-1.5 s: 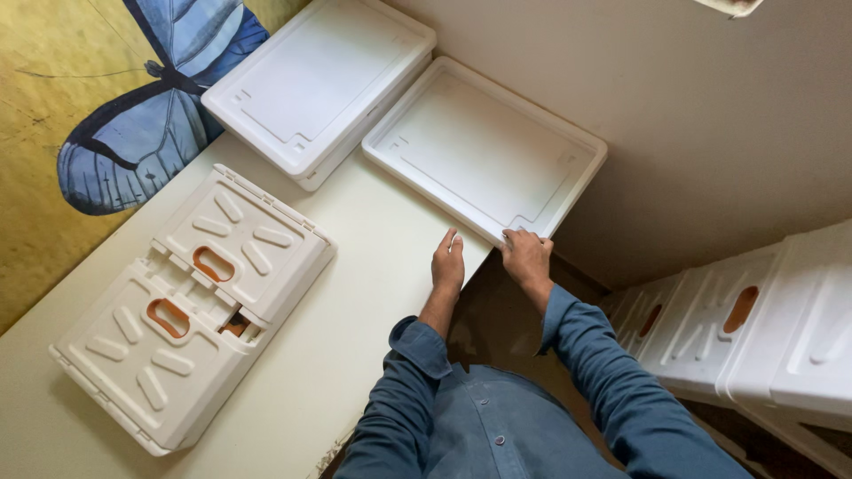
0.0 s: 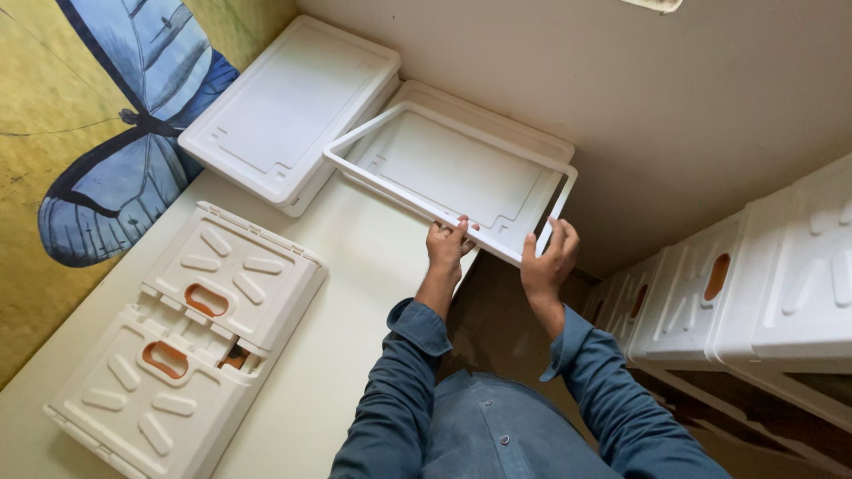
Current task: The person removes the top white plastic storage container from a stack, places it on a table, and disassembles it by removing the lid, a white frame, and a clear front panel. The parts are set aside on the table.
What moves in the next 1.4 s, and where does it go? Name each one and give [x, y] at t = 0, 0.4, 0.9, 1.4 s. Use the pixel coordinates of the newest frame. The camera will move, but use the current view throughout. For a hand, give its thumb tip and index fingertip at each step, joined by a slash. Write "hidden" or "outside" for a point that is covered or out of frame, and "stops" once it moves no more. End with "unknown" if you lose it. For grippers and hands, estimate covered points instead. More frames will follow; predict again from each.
white rectangular plastic frame: [458, 174] [430, 177] [378, 183] [257, 241]
left hand: [464, 223]/[452, 215] [439, 236]/[423, 219] [401, 266]/[378, 247] [265, 320]/[255, 307]
right hand: [529, 236]/[548, 222] [513, 252]/[516, 244] [477, 264]/[490, 247] [394, 281]/[402, 258]

